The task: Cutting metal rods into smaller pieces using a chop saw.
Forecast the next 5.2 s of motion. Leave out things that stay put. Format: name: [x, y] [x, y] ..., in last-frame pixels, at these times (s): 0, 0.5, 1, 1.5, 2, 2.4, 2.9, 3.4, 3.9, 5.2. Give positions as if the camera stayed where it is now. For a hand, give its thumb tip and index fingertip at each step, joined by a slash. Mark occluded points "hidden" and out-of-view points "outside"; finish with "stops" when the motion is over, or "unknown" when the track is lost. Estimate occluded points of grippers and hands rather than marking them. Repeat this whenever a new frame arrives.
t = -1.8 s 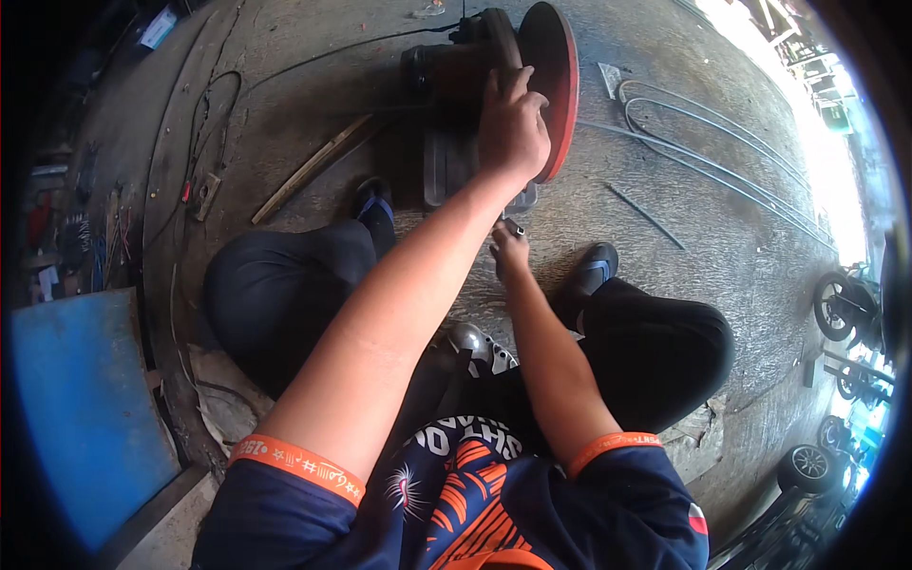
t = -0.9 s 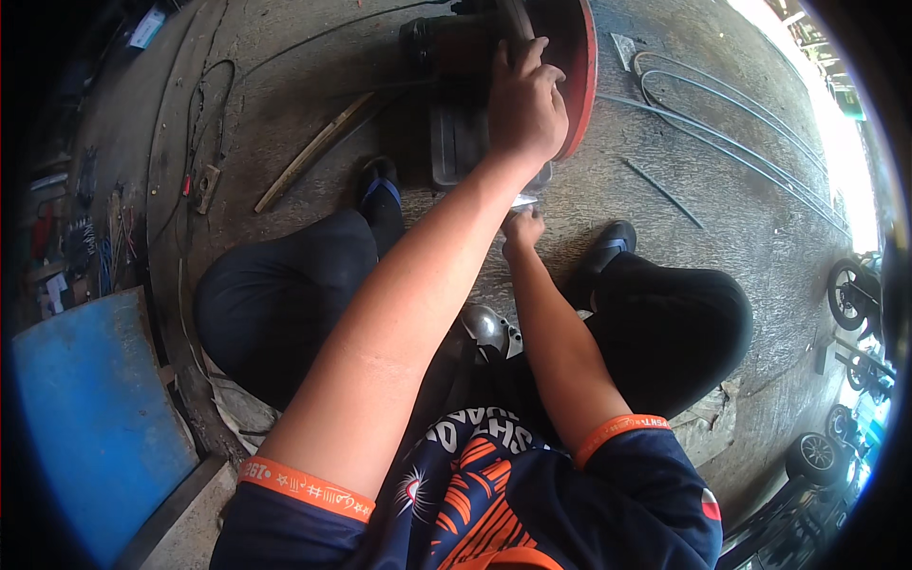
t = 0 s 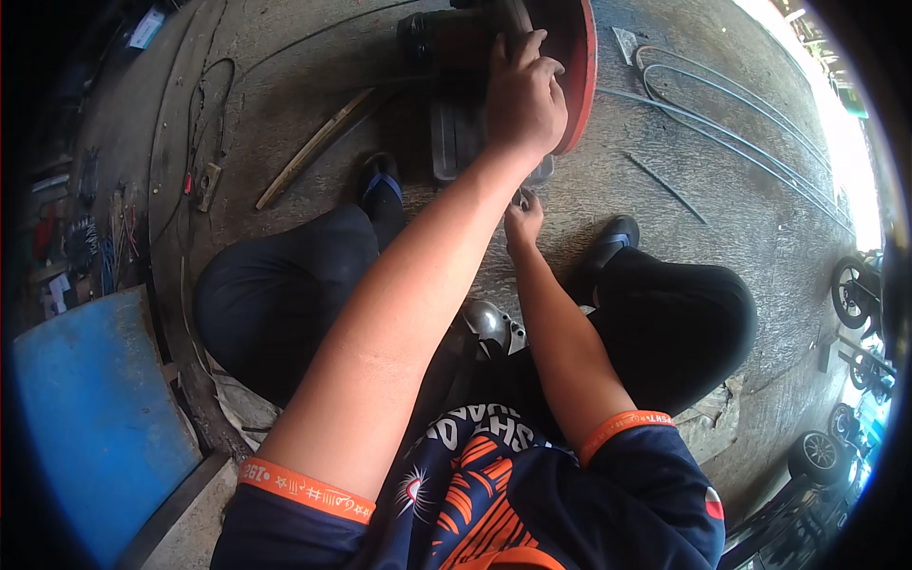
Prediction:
red chop saw: [507, 61] [507, 61] [507, 61] [508, 61] [509, 61] [508, 60] [508, 60] [509, 56] [510, 53] [522, 42]
right hand: [512, 198]/[527, 191] [509, 201]/[535, 189] [527, 193]/[535, 196] [525, 192]/[533, 201] [509, 198]/[525, 190] [521, 194]/[523, 199] [516, 192]/[539, 189] [532, 177]/[523, 187] stops

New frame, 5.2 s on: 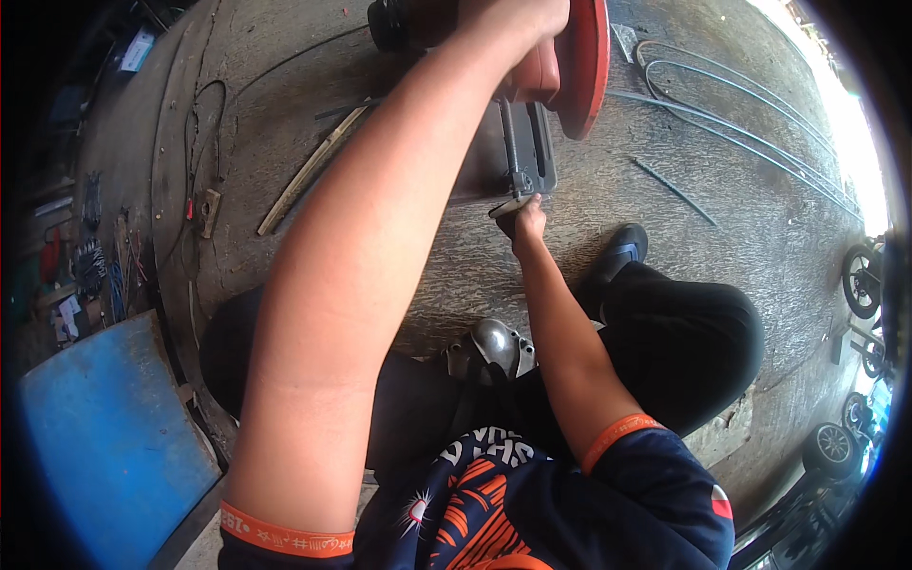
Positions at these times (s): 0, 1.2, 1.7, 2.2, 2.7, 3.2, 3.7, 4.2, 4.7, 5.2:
red chop saw: [513, 57] [512, 41] [513, 41] [516, 46] [504, 31] [506, 29] [510, 44] [502, 43] [503, 53] [505, 56]
left hand: outside/[518, 6] outside outside outside outside [536, 5]/[517, 6] [535, 47]/[517, 46] [523, 64]/[515, 74] [527, 88]/[519, 98] [535, 115]/[513, 102]
right hand: [537, 194]/[520, 205] [539, 193]/[517, 197] [539, 196]/[520, 198] [537, 196]/[522, 202] [579, 183]/[582, 187] [571, 19]/[593, 0] [566, 47]/[585, 21] [564, 66]/[585, 40] [561, 80]/[584, 57] [561, 93]/[585, 69]

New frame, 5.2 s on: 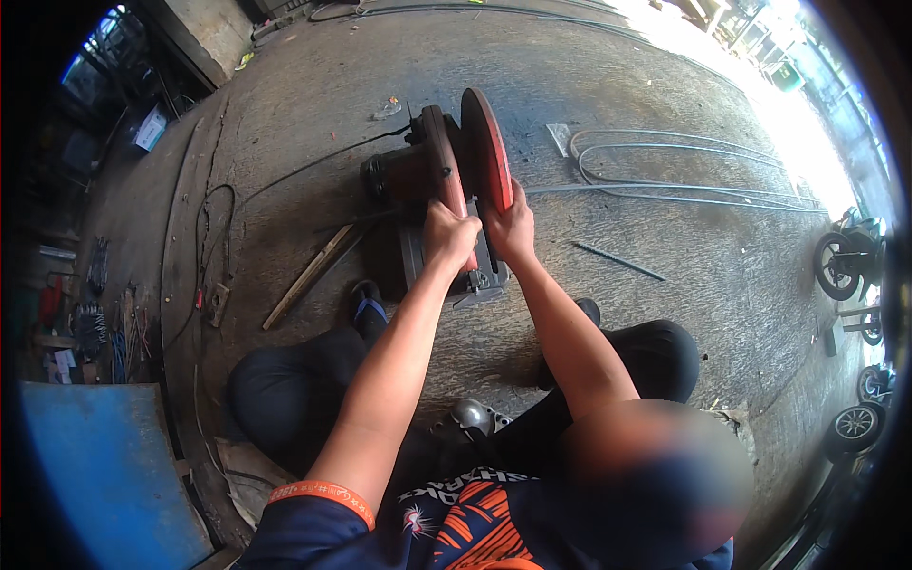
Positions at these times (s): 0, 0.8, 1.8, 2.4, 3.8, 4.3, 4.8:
left hand: [473, 222]/[458, 215] [476, 229]/[461, 221] [474, 234]/[457, 222] [476, 239]/[460, 225] stops
right hand: [493, 202]/[510, 178] [494, 211]/[513, 185] [494, 218]/[513, 191] [493, 219]/[515, 193] [495, 224]/[514, 198] stops

